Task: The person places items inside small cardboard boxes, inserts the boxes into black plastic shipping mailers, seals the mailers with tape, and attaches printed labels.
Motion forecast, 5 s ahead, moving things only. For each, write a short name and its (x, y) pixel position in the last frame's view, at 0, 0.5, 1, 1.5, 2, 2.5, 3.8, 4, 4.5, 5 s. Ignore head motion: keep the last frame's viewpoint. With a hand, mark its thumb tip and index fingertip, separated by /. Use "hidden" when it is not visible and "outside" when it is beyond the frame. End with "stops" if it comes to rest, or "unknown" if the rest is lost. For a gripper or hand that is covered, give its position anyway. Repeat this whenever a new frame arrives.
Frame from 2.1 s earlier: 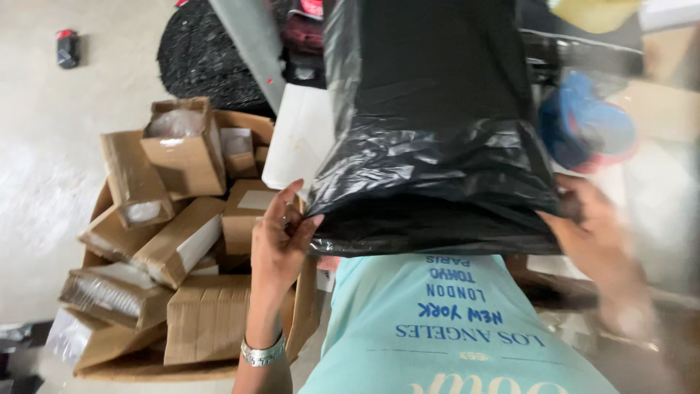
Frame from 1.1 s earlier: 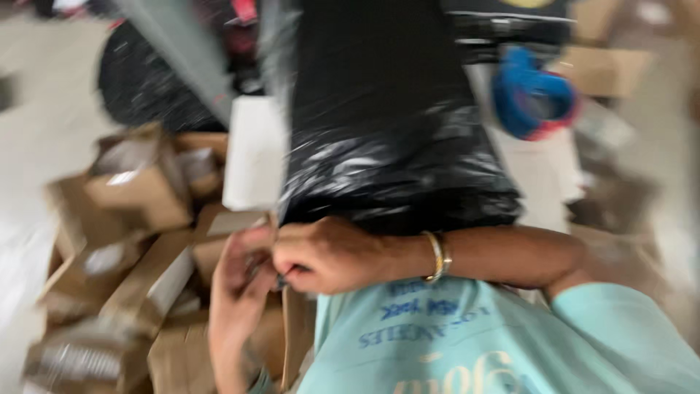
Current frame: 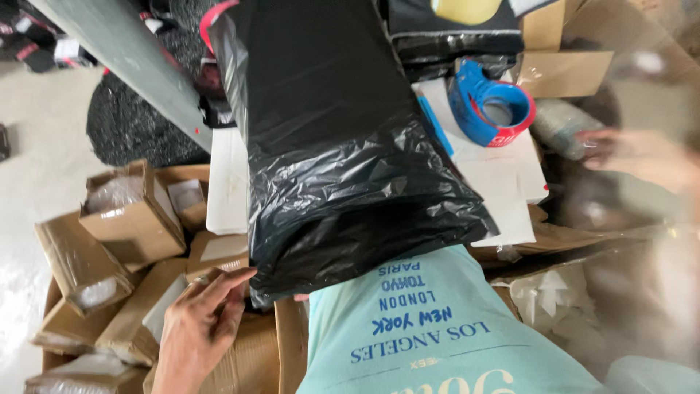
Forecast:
black plastic mailer package: (345, 137) (328, 148) (319, 140) (316, 138) (304, 119) (307, 127) (298, 124) (300, 125) (287, 92) (285, 84)
left hand: (233, 298)/(244, 267) (231, 269)/(263, 235) (274, 283)/(284, 236) (246, 273)/(272, 245) (235, 258)/(230, 241) (201, 226)/(220, 257) (246, 204)/(242, 192) (252, 190)/(243, 168) (222, 154)/(189, 112) (258, 124)/(208, 57)
right hand: (595, 157)/(603, 153) (562, 134)/(579, 112) (475, 179)/(420, 172) (472, 196)/(412, 189) (466, 186)/(429, 171) (433, 148)/(456, 169) (415, 146)/(404, 137) (400, 150)/(395, 138) (380, 186)/(375, 155) (371, 184)/(353, 157)

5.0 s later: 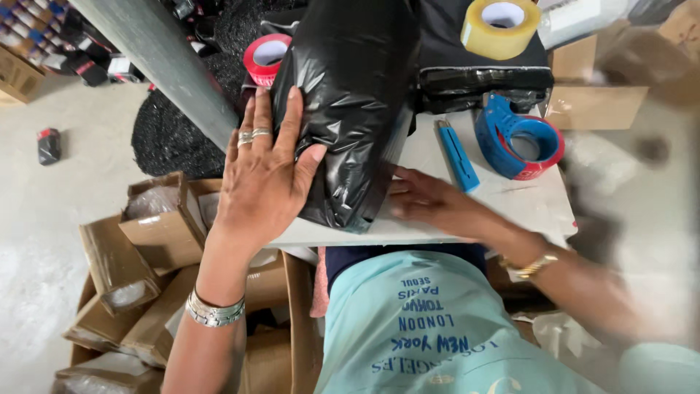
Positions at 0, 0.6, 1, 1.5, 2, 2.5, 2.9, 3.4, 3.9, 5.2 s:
black plastic mailer package: (345, 109) (338, 142) (298, 162) (269, 256) (269, 256) (269, 256) (356, 154) (329, 119) (308, 112) (338, 112)
blue tape dispenser with red fragile tape: (518, 140) (501, 168) (539, 140) (450, 88) (332, 178) (512, 247) (457, 261) (426, 234) (436, 221) (370, 155)
left hand: (319, 142)/(286, 81) (341, 133)/(304, 70) (262, 103)/(249, 59) (250, 98)/(319, 110) (249, 142)/(251, 129) (130, 99)/(141, 124) (277, 179)/(281, 164) (354, 249)/(276, 155) (288, 162)/(229, 106) (249, 214)/(259, 199)
right hand: (407, 207)/(392, 179) (502, 198)/(504, 143) (572, 126)/(560, 97) (601, 7)/outside (460, 186)/(437, 100) (542, 264)/(552, 190) (484, 279)/(488, 230) (461, 263)/(466, 217) (464, 255)/(468, 211) (399, 172)/(382, 124)

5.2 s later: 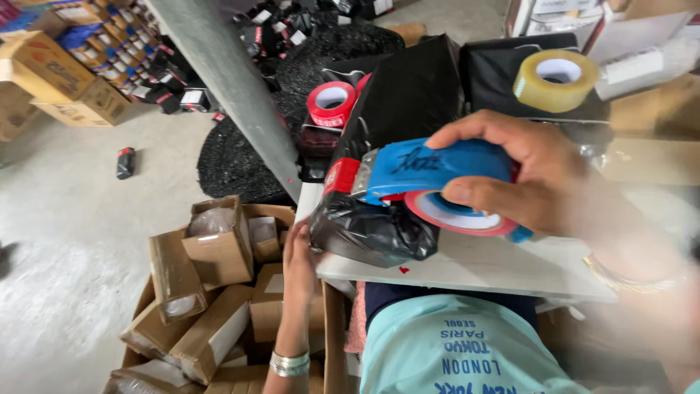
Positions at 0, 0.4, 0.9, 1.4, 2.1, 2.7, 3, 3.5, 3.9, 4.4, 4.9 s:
black plastic mailer package: (394, 137) (362, 209) (341, 139) (362, 145) (384, 123) (372, 143) (356, 151) (335, 154) (386, 191) (426, 193) (429, 201)
blue tape dispenser with red fragile tape: (443, 184) (348, 166) (403, 208) (455, 224) (523, 232) (581, 188) (555, 183) (582, 193) stops
white shipping label: (588, 298) (588, 298) (588, 298) (588, 298) (588, 298) (588, 298) (588, 298) (588, 298) (588, 298) (588, 298) (627, 222)
left hand: (304, 228)/(313, 215) (376, 261)/(363, 226) (378, 243)/(345, 215) (392, 246)/(361, 187) (398, 246)/(394, 225) (390, 258)/(317, 222) (393, 260)/(296, 229) (357, 250)/(274, 222) (276, 215)/(313, 211) (379, 206)/(344, 146) (380, 195)/(371, 170)
right hand: (457, 196)/(441, 150) (340, 151)/(322, 117) (421, 217)/(406, 165) (482, 241)/(468, 196) (477, 250)/(472, 218) (578, 236)/(567, 197) (554, 206)/(551, 163) (384, 130)/(384, 92) (435, 181)/(449, 113) (614, 282)/(626, 298) (658, 243)/(639, 233)

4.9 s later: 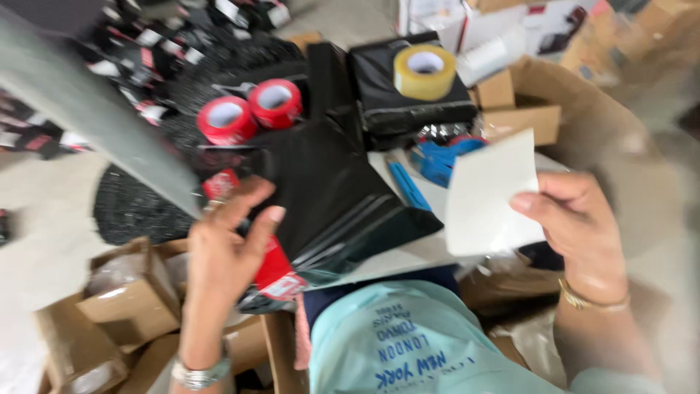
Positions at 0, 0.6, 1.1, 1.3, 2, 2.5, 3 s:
black plastic mailer package: (317, 208) (283, 269) stops
white shipping label: (492, 195) (239, 176) (260, 167) (279, 156) (287, 168) (291, 163) (271, 177)
left hand: (279, 210)/(267, 186) (255, 200)/(266, 202) (259, 210)/(269, 201) (262, 211)/(270, 203) (265, 210)/(269, 202) (274, 217)/(279, 197) (227, 201)/(247, 194)
right hand: (516, 208)/(503, 202) (295, 200)/(293, 176) (268, 224)/(275, 213) (275, 221)/(278, 213) (289, 211)/(290, 211) (276, 207)/(280, 203) (322, 175)/(322, 180)

